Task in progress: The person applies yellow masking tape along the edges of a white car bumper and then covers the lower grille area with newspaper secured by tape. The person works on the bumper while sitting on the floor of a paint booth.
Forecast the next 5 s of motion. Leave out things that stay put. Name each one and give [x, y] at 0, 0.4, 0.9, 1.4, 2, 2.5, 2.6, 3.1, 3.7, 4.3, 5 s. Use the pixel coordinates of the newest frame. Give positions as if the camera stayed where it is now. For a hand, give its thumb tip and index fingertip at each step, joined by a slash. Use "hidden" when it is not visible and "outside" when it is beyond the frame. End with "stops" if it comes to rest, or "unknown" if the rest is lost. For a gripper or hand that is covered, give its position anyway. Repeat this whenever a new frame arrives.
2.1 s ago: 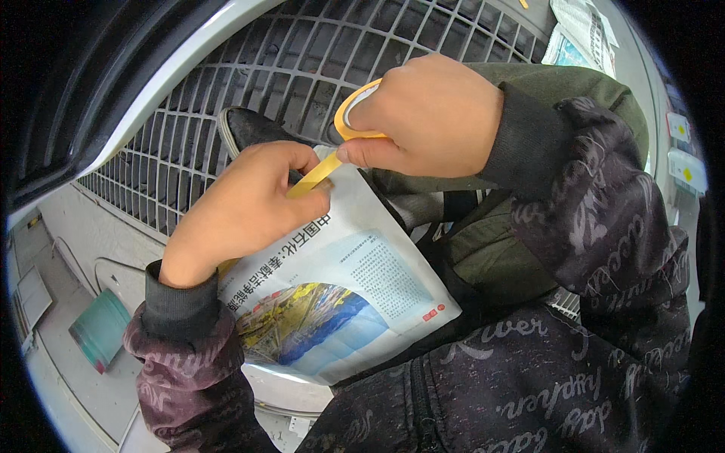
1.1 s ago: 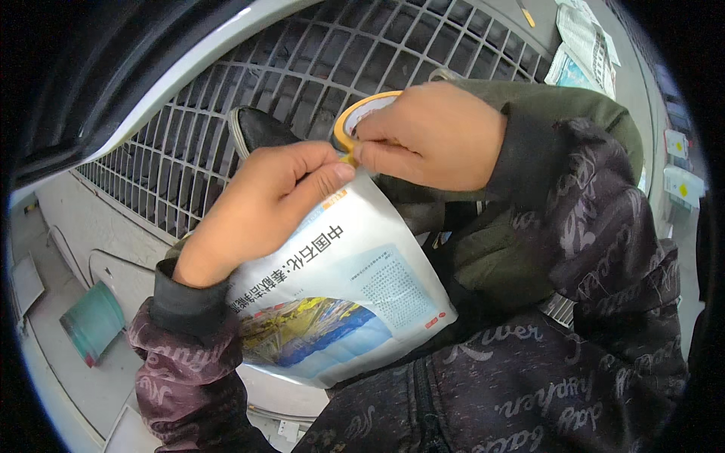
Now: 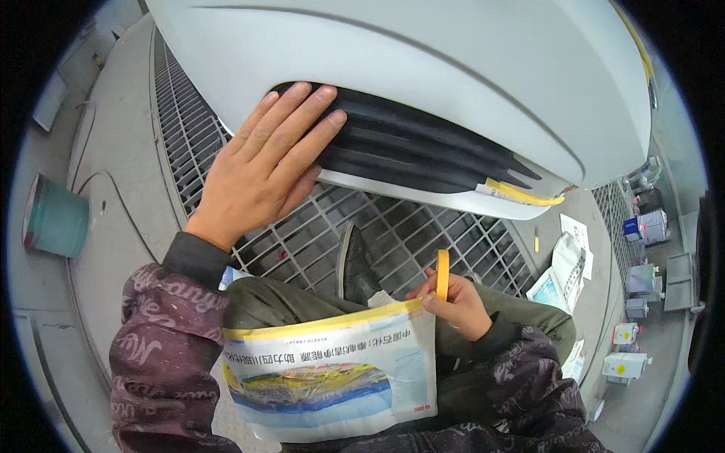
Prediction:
yellow masking tape roll: [442, 275] [452, 290] [467, 292] [530, 371] [626, 336] [622, 299] [618, 293] [605, 297] [620, 320] [603, 317] [610, 331]
newspaper sheet with yellow taped edge: [331, 371] [337, 376] [335, 379] [324, 422] [383, 444] [466, 343] [466, 341] [459, 334] [486, 351] [490, 344] [521, 348]
left hand: [309, 161]/[341, 111] [294, 167]/[304, 114] [293, 199]/[285, 143] [252, 198]/[237, 212] [249, 167]/[228, 181] [267, 145]/[258, 161] [266, 148]/[262, 166] [284, 157]/[299, 183] [388, 197]/[393, 194] [261, 171]/[271, 149] [428, 206]/[437, 189]
right hand: [423, 300]/[426, 303] [431, 317]/[436, 316] [444, 321]/[452, 322] [442, 428]/[456, 432] [568, 389]/[577, 394] [585, 318]/[590, 319] [580, 313]/[585, 312] [573, 312]/[578, 311] [587, 329]/[592, 327] [572, 331]/[578, 329] [590, 340]/[590, 343]

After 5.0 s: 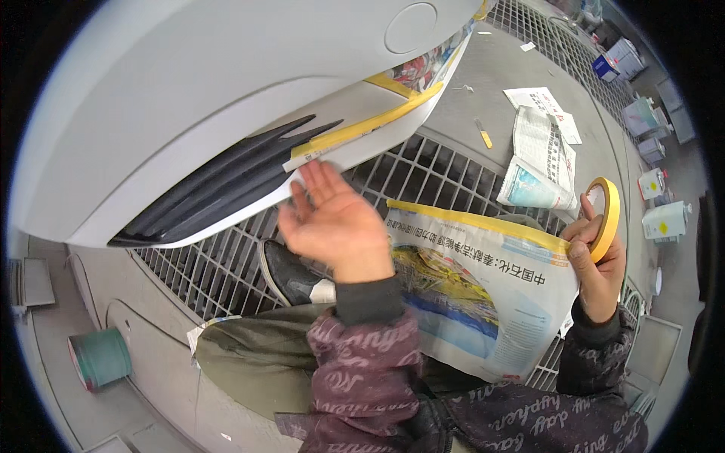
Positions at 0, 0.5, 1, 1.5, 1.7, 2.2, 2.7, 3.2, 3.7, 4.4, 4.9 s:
yellow masking tape roll: [602, 219] [592, 223] [592, 236] [301, 284] [262, 309] [253, 344] [367, 221] [375, 192] hidden hidden [390, 188]
newspaper sheet with yellow taped edge: [470, 290] [455, 300] [434, 310] [311, 375] [277, 379] [252, 351] [268, 346] [274, 329] [286, 293] [278, 285] [269, 285]
left hand: [275, 205]/[293, 174] [288, 179]/[317, 152] [271, 189]/[312, 157] [355, 393]/[266, 307] [342, 399]/[215, 322] [268, 352]/[217, 327] [177, 362]/[177, 343] [176, 320]/[165, 290] [202, 280]/[188, 266] [184, 261]/[170, 253] [173, 256]/[161, 249]
right hand: [572, 244]/[579, 246] [555, 252]/[562, 251] [541, 269]/[551, 264] [299, 339]/[299, 336] [269, 361]/[254, 347] [267, 380]/[230, 338] [344, 204]/[341, 211] [364, 198]/[366, 201] [378, 168]/[375, 174] [381, 184]/[382, 180] [385, 193]/[388, 192]

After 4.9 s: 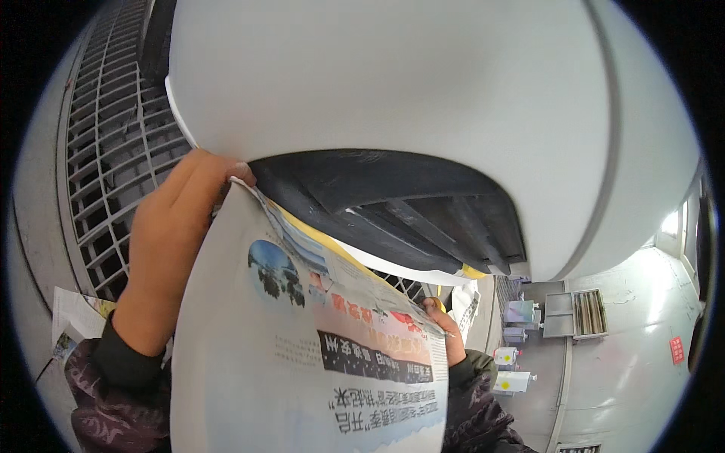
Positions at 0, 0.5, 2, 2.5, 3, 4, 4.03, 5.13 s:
yellow masking tape roll: [435, 306] [429, 309] [426, 333] [428, 336] [425, 337] [410, 347] [409, 347] [422, 335]
newspaper sheet with yellow taped edge: [328, 340] [471, 203] [477, 214] [467, 209] [474, 217] [457, 234] [457, 233] [452, 248]
left hand: [238, 207]/[243, 177] [270, 184]/[241, 175] [272, 180]/[249, 171] [254, 170]/[241, 162] [249, 168]/[252, 147] [265, 142]/[258, 120] [264, 141]/[254, 119] [319, 225]/[279, 170]
right hand: [430, 307]/[427, 306] [452, 298]/[447, 295] [441, 321]/[437, 319] [439, 325]/[435, 323] [432, 327]/[429, 327] [412, 334]/[409, 339] [413, 334]/[410, 339] [428, 317]/[424, 321]

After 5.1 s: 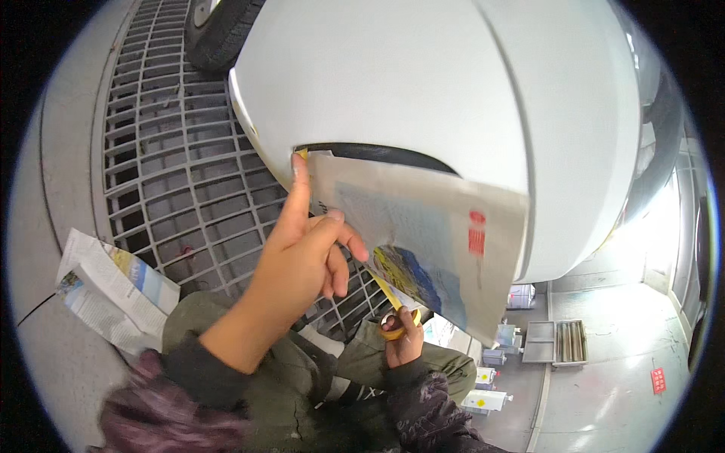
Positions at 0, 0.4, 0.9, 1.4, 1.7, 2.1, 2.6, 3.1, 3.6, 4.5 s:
yellow masking tape roll: [398, 324] [396, 316] [414, 318] [422, 321] [424, 322] [424, 318] [410, 354] [432, 341] [419, 316] [422, 315]
newspaper sheet with yellow taped edge: [425, 247] [420, 223] [445, 236] [453, 254] [458, 253] [458, 244] [450, 248] [457, 250] [455, 234] [456, 221]
left hand: [329, 213]/[300, 173] [308, 213]/[297, 169] [297, 238]/[300, 196] [279, 227]/[294, 192] [289, 230]/[300, 192] [288, 233]/[295, 192] [286, 224]/[292, 187] [283, 233]/[296, 191] [291, 238]/[302, 197] [304, 232]/[304, 187]
right hand: [404, 309]/[400, 312] [399, 301]/[397, 304] [419, 304]/[418, 307] [436, 313]/[432, 310] [435, 309]/[431, 305] [438, 301]/[433, 302] [428, 342]/[420, 344] [450, 331]/[445, 327] [430, 298]/[426, 301] [430, 296]/[426, 298]

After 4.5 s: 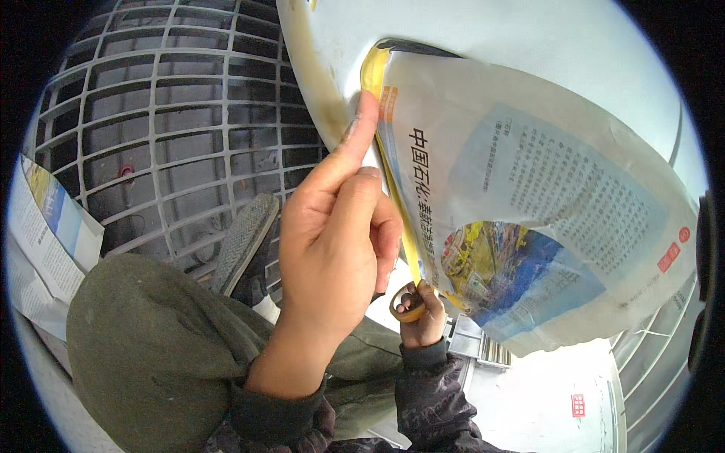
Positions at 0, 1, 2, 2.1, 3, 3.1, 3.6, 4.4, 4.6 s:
yellow masking tape roll: [410, 302] [394, 308] [387, 293] [387, 293] [385, 289] [384, 288] [380, 287] stops
newspaper sheet with yellow taped edge: [510, 217] [498, 221] [490, 190] [491, 191] [488, 192] [486, 190] [481, 190] [464, 181] [468, 178]
left hand: [365, 176]/[370, 109] [400, 155]/[378, 87] [359, 140]/[373, 78] [370, 129]/[387, 70] [381, 108]/[393, 50] [379, 120]/[392, 66] [387, 115]/[389, 69] [369, 45]/[329, 58] [384, 49]/[334, 56]
right hand: [424, 283]/[417, 284] [405, 289]/[400, 288] [395, 270]/[387, 278] [396, 269]/[387, 276] [392, 264]/[386, 269] [392, 264]/[386, 268] [388, 265]/[382, 268] [385, 260]/[377, 265] [384, 261]/[377, 264]

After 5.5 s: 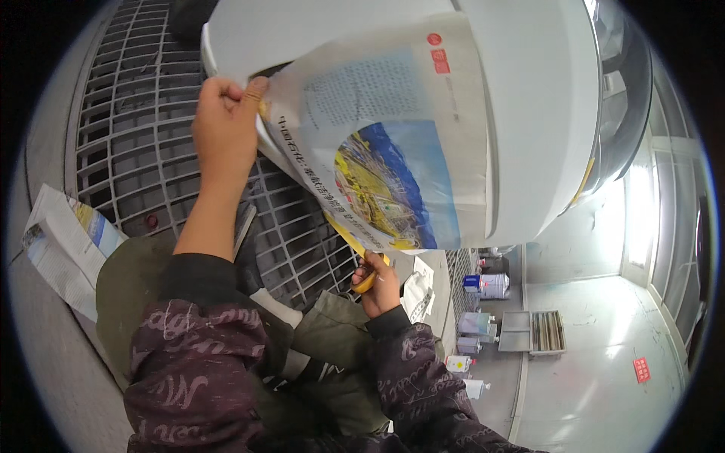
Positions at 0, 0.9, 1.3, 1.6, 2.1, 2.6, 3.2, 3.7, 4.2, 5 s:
yellow masking tape roll: [368, 275] [363, 274] [370, 275] [373, 273] [384, 272] [401, 261] [400, 258] [399, 259] [399, 255] [399, 253]
newspaper sheet with yellow taped edge: [385, 147] [376, 145] [394, 148] [406, 154] [408, 147] [422, 146] [431, 145] [431, 159] [430, 159] [423, 161]
left hand: [265, 79]/[241, 101] [244, 75]/[238, 95] [255, 110]/[256, 90] [269, 134]/[260, 99] [254, 151]/[263, 123] [284, 179]/[286, 140] [322, 175]/[295, 143] [313, 169]/[289, 142] [333, 183]/[301, 152] [275, 177]/[264, 148]
right hand: [371, 251]/[366, 256] [365, 251]/[361, 255] [371, 253]/[367, 260] [377, 253]/[374, 257] [391, 252]/[388, 260] [406, 241]/[408, 247] [401, 236]/[403, 247] [398, 238]/[398, 247] [398, 232]/[400, 241] [396, 229]/[396, 236]

